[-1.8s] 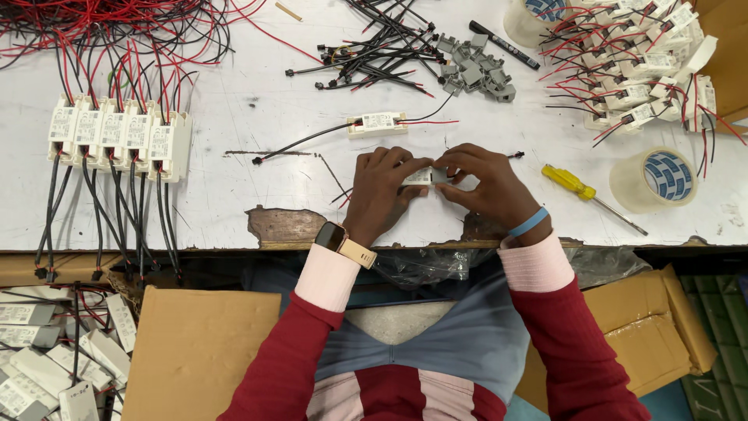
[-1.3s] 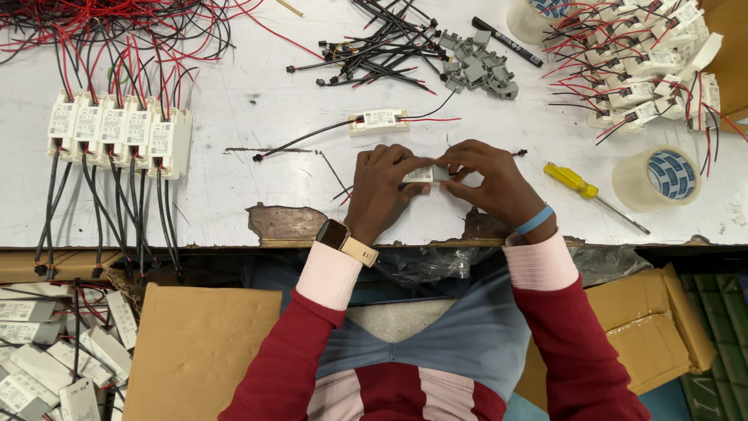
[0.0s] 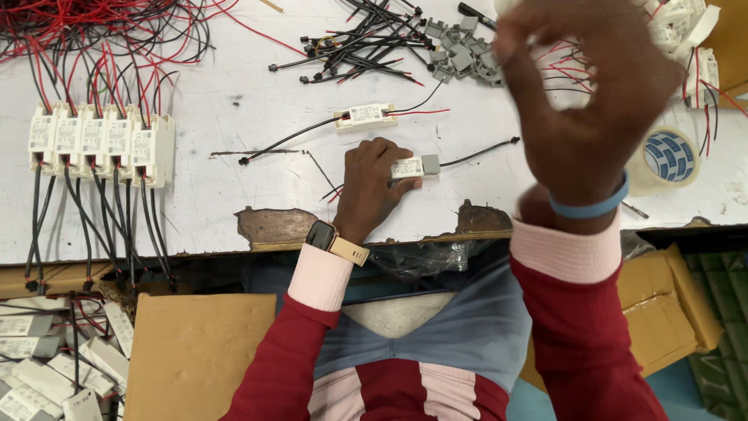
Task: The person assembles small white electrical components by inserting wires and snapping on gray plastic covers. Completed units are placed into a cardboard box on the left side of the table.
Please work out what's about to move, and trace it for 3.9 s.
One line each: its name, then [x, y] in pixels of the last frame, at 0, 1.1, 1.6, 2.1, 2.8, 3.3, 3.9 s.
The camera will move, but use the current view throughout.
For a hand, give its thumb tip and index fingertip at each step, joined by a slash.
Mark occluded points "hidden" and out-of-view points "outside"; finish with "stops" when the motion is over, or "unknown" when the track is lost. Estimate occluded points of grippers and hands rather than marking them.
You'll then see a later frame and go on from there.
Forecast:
white LED driver with wires: [406, 168] [407, 172] [413, 171] [415, 175] [420, 187] [418, 181] [417, 180]
left hand: [420, 187]/[409, 156] [420, 188]/[412, 159] [421, 187]/[414, 161] [441, 202]/[417, 160] [440, 207]/[412, 179] [446, 206]/[413, 171] [444, 204]/[414, 172]
right hand: [507, 55]/[514, 55] [414, 76]/[413, 59] [429, 178]/[425, 150] [427, 183]/[424, 155] [432, 186]/[430, 167] [427, 187]/[430, 157] [436, 187]/[430, 168]

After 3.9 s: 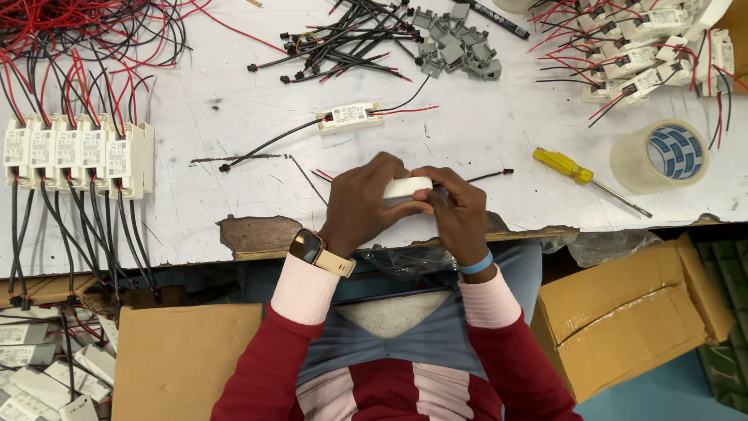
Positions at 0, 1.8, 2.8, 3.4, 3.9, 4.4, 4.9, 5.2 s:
white LED driver with wires: [404, 188] outside hidden hidden hidden hidden hidden hidden
white LED driver with wires: [349, 116] [349, 116] [349, 116] [380, 171] [375, 175] stops
gray plastic cover: hidden hidden hidden hidden [483, 105] [396, 172] [405, 162] [396, 177]
left hand: [431, 213]/[400, 181] outside [330, 166]/[317, 129] [368, 195]/[396, 164] [365, 193]/[385, 156] [367, 196]/[379, 164] stops

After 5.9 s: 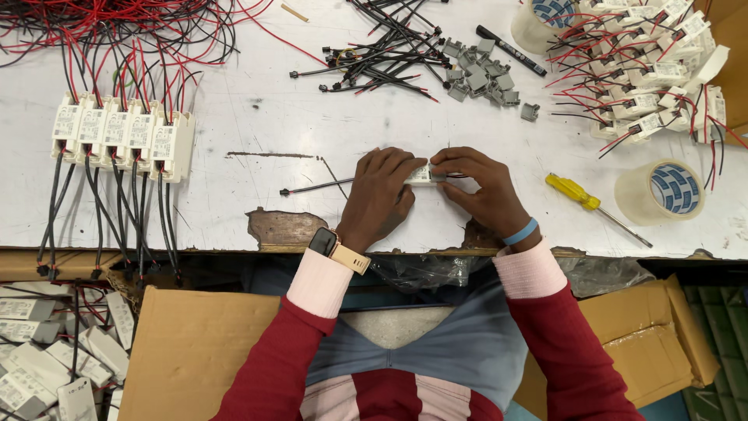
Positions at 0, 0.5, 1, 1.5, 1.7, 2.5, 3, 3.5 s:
white LED driver with wires: [417, 174] [417, 174] [420, 171] [421, 176] [424, 176] [413, 182] [423, 174] [433, 177]
gray plastic cover: [437, 172] [438, 173] [443, 170] [444, 174] [447, 175] [447, 172] [447, 170] [436, 203]
left hand: [407, 191]/[420, 160] [414, 191]/[416, 158] [420, 189]/[415, 160] [422, 193]/[418, 164] [422, 195]/[420, 165] [424, 197]/[418, 168] [427, 193]/[421, 164] [429, 180]/[413, 160]
right hand: [441, 188]/[436, 168] [443, 180]/[433, 141] [414, 80]/[411, 55] [465, 72]/[461, 69] [542, 18]/[533, 20] [443, 84]/[454, 66] [566, 82]/[563, 69] [425, 217]/[441, 200]

